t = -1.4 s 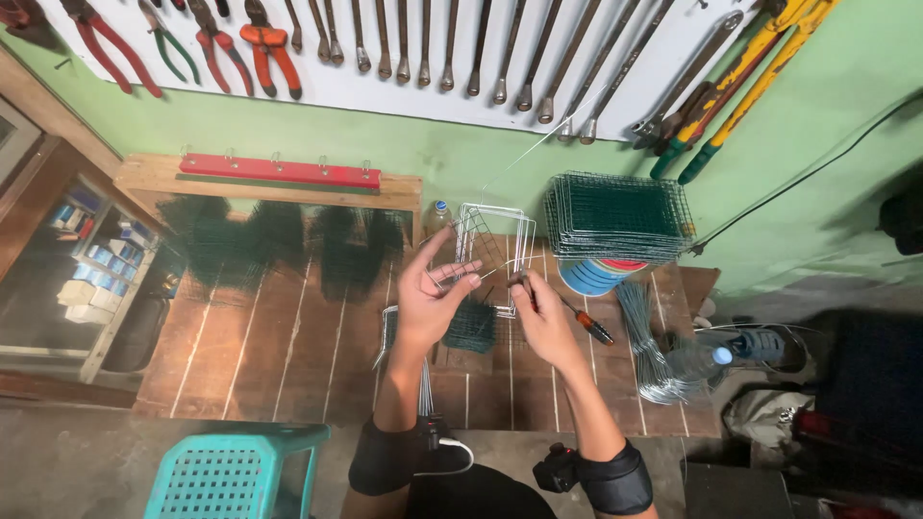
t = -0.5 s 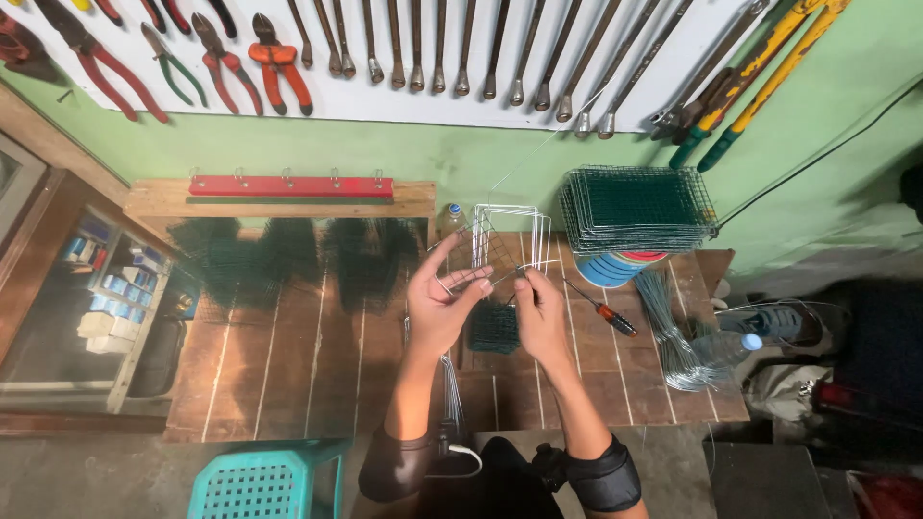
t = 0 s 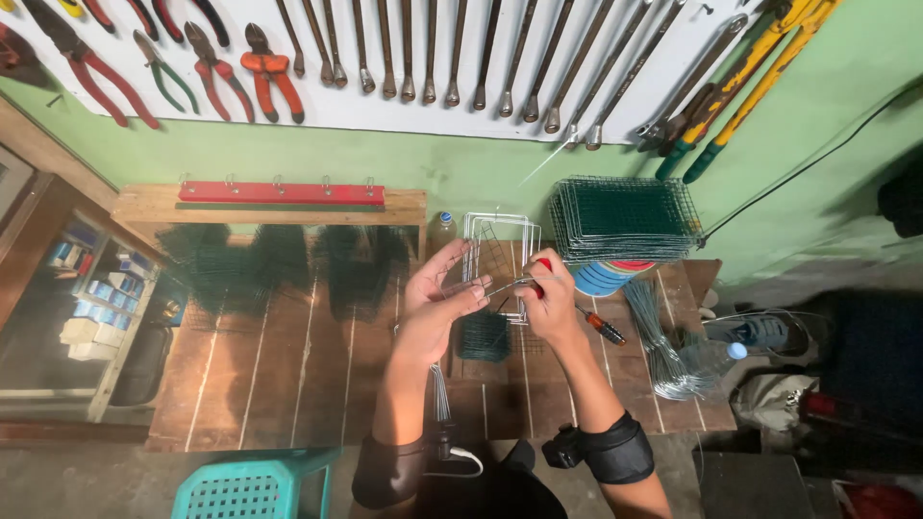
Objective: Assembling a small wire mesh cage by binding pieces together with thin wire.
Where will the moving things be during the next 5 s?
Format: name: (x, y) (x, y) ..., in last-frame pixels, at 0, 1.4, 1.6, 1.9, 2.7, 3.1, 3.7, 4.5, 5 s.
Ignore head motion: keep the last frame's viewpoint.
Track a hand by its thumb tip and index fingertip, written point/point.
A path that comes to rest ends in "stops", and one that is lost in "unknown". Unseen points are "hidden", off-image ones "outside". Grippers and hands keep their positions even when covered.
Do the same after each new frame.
red-handled pliers: (532, 280) (522, 292) (522, 293) (525, 292) (528, 286) (537, 286) (511, 307) (504, 307) (504, 310)
small green wire mesh panel: (490, 262) (490, 276) (488, 275) (488, 274) (489, 276) (491, 280) (461, 267) (467, 270) (468, 272)
long bent silver wire: (500, 209) (492, 221) (491, 220) (492, 219) (499, 225) (518, 236) (476, 213) (485, 222) (486, 224)
left hand: (476, 294)/(463, 243) (473, 308)/(456, 255) (476, 307)/(459, 253) (474, 307)/(459, 255) (475, 308)/(465, 262) (481, 311)/(478, 270) (464, 292)/(444, 252) (467, 294)/(454, 258) (469, 294)/(454, 258)
right hand: (513, 285)/(526, 279) (512, 300)/(512, 283) (512, 297)/(517, 283) (514, 297)/(520, 287) (510, 292)/(526, 280) (523, 307)/(545, 275) (519, 274)/(499, 300) stops

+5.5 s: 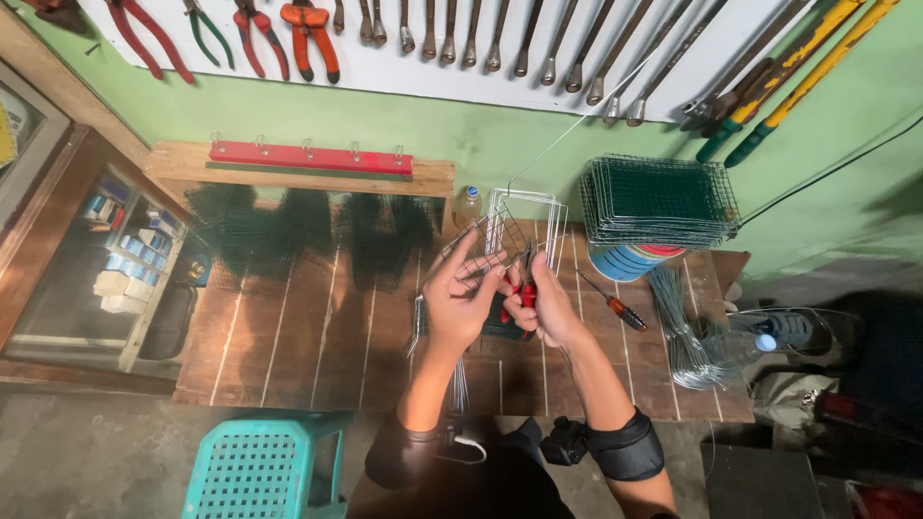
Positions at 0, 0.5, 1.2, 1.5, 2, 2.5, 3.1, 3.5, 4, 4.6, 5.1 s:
red-handled pliers: (528, 290) (529, 288) (556, 272) (569, 265) (562, 270) (550, 271) (556, 266) (553, 268) (555, 265) (554, 274) (561, 246)
small green wire mesh panel: (493, 245) (493, 245) (471, 244) (471, 243) (468, 243) (489, 245) (500, 268) (497, 283) (497, 288) (495, 263) (497, 247)
long bent silver wire: (509, 192) (508, 190) (488, 189) (489, 186) (485, 185) (491, 193) (481, 228) (471, 238) (472, 246) (461, 248) (470, 264)
left hand: (495, 269)/(475, 230) (500, 271)/(476, 227) (491, 271)/(457, 220) (495, 275)/(458, 222) (493, 275)/(456, 225) (500, 274)/(455, 219) (467, 251)/(471, 232) (477, 265)/(474, 231) (483, 273)/(476, 240) (474, 262)/(449, 235) (487, 269)/(462, 263)
right hand: (545, 251)/(520, 282) (544, 255)/(524, 281) (541, 261)/(534, 250) (557, 247)/(552, 247) (550, 251)/(548, 251) (529, 254)/(523, 265) (526, 260)/(529, 270) (524, 270)/(526, 275) (525, 269)/(541, 280) (528, 268)/(531, 254) (539, 223)/(527, 218)

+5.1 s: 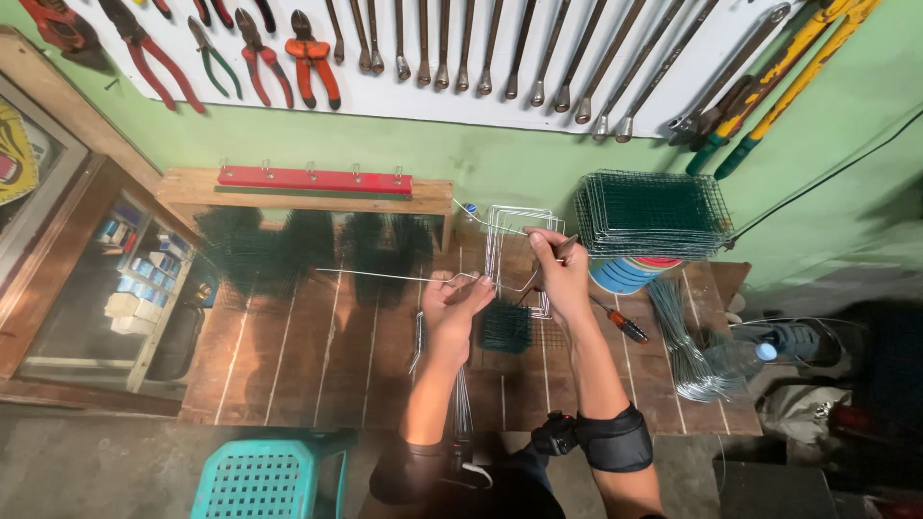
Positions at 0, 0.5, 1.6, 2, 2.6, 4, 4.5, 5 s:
red-handled pliers: (557, 259) (544, 270) (576, 287) (601, 287) (636, 292) (612, 296) (610, 292) (607, 291)
small green wire mesh panel: (495, 261) (480, 248) (526, 258) (549, 260) (565, 282) (560, 259) stops
long bent silver wire: (469, 278) (456, 275) (498, 288) (521, 287) (541, 300) (536, 293) stops
left hand: (485, 282)/(461, 277) (468, 276)/(448, 269) (516, 287)/(508, 271) (543, 287)/(532, 270) (563, 304)/(546, 275) (555, 295)/(531, 264) stops
right hand: (534, 238)/(523, 233) (517, 257)/(523, 228) (553, 271)/(556, 247) (578, 270)/(581, 248) (623, 271)/(614, 268) (580, 293)/(591, 257) stops

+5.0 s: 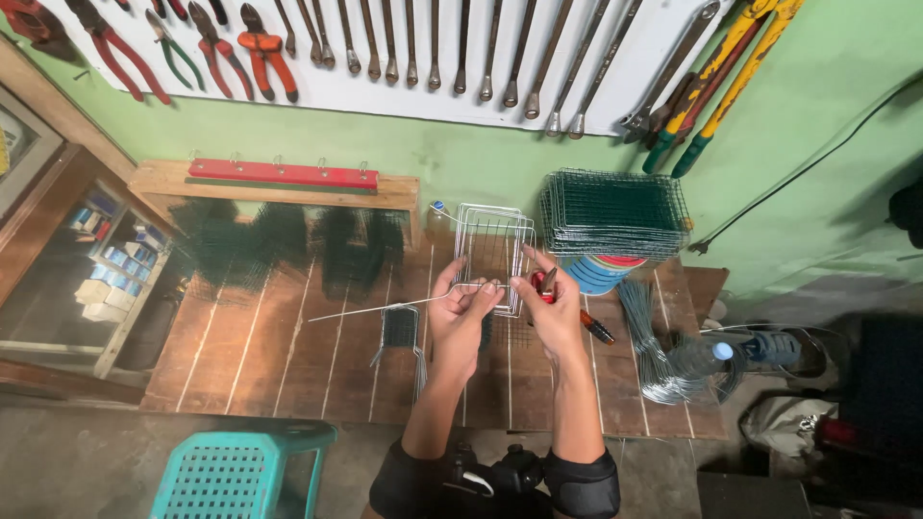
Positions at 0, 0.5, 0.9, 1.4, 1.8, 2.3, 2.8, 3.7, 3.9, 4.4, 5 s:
red-handled pliers: (544, 285) (536, 287) (543, 285) (548, 284) (570, 284) (571, 281) (577, 279) (540, 301) stops
small green wire mesh panel: (495, 251) (488, 255) (494, 251) (496, 261) (497, 281) (497, 278) (499, 269) (486, 250) stops
left hand: (490, 289)/(466, 259) (478, 285)/(458, 260) (487, 286)/(468, 257) (485, 287)/(470, 259) (496, 301)/(485, 267) (496, 298)/(486, 266) (495, 289)/(487, 265) (475, 283)/(460, 260) stops
right hand: (512, 283)/(524, 247) (507, 283)/(512, 291) (515, 279)/(523, 249) (533, 267)/(530, 248) (555, 262)/(548, 261) (557, 260)/(550, 259) (563, 259)/(558, 249) (532, 304)/(520, 279) stops

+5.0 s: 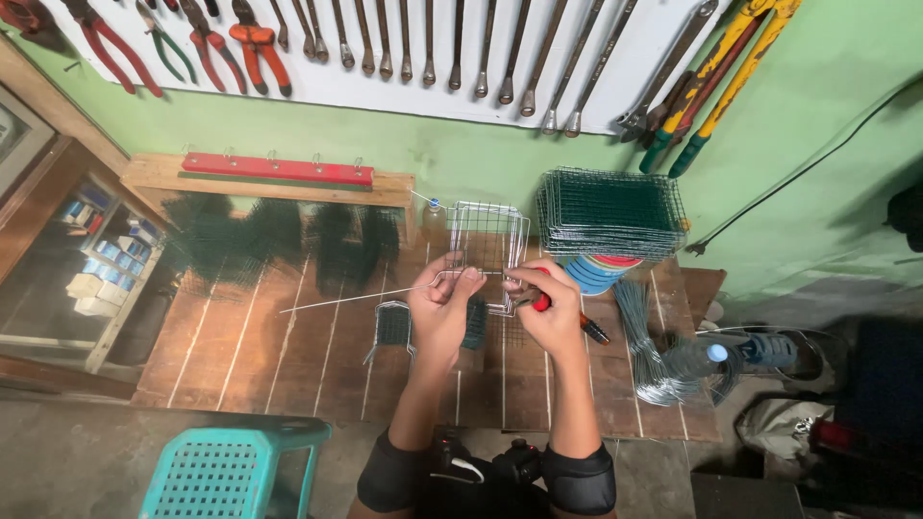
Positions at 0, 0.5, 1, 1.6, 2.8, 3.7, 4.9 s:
red-handled pliers: (535, 297) (535, 296) (522, 296) (515, 292) (513, 248) (478, 271) (471, 262)
small green wire mesh panel: (485, 241) (485, 244) (480, 248) (474, 248) (451, 243) (428, 213) (415, 215)
long bent silver wire: (457, 274) (456, 279) (452, 283) (444, 281) (415, 255) (422, 225) (398, 205)
left hand: (472, 271)/(463, 253) (471, 276)/(463, 258) (463, 279)/(457, 262) (456, 277)/(447, 261) (418, 262)/(397, 236) (422, 246)/(417, 226) (419, 248)/(409, 230)
right hand: (527, 299)/(509, 272) (529, 304)/(505, 275) (512, 289)/(497, 274) (502, 289)/(489, 271) (483, 242)/(486, 234) (451, 257)/(465, 232) (442, 255)/(449, 250)

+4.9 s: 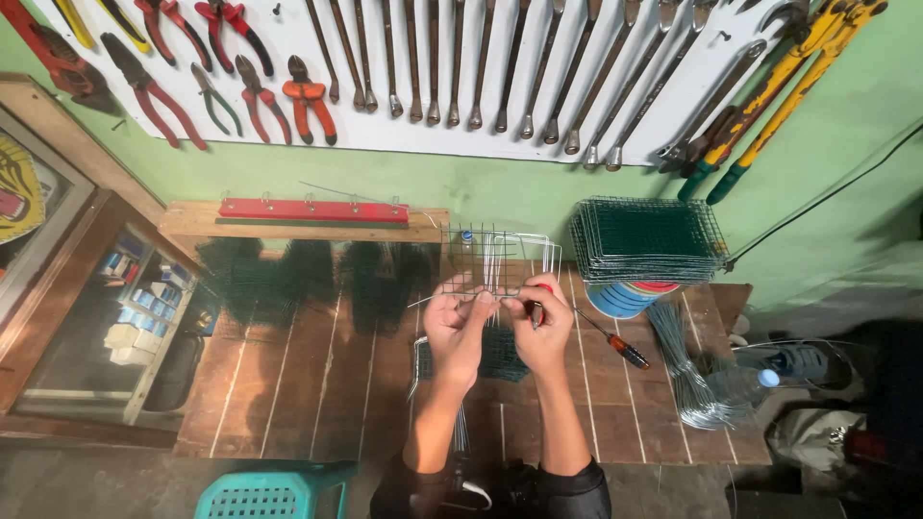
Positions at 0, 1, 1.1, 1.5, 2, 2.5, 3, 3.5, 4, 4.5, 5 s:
red-handled pliers: (537, 306) (516, 307) (513, 309) (507, 315) (506, 320) (531, 297) (525, 300) (523, 306) (526, 307) (522, 315) (554, 315)
small green wire mesh panel: (479, 261) (474, 271) (473, 273) (475, 276) (476, 286) (472, 277) (471, 280) stops
long bent silver wire: (461, 252) (459, 240) (459, 236) (459, 243) (459, 278) (467, 243) (466, 245) (466, 245) (469, 251) (462, 256) (470, 251)
left hand: (486, 295)/(472, 276) (486, 296)/(465, 267) (485, 297)/(465, 266) (487, 300)/(476, 276) (484, 301)/(487, 285) (485, 307)/(476, 271) (485, 311)/(476, 275) (491, 315)/(478, 280) (497, 319)/(489, 290) (494, 319)/(484, 294) (490, 318)/(483, 287)
right hand: (506, 299)/(513, 294) (516, 294)/(504, 294) (519, 300)/(501, 312) (509, 301)/(486, 307) (507, 301)/(496, 335) (502, 305)/(522, 284) (504, 299)/(522, 297) (509, 310)/(513, 307) (516, 315)/(517, 311) (512, 308)/(513, 315) (534, 308)/(528, 294)

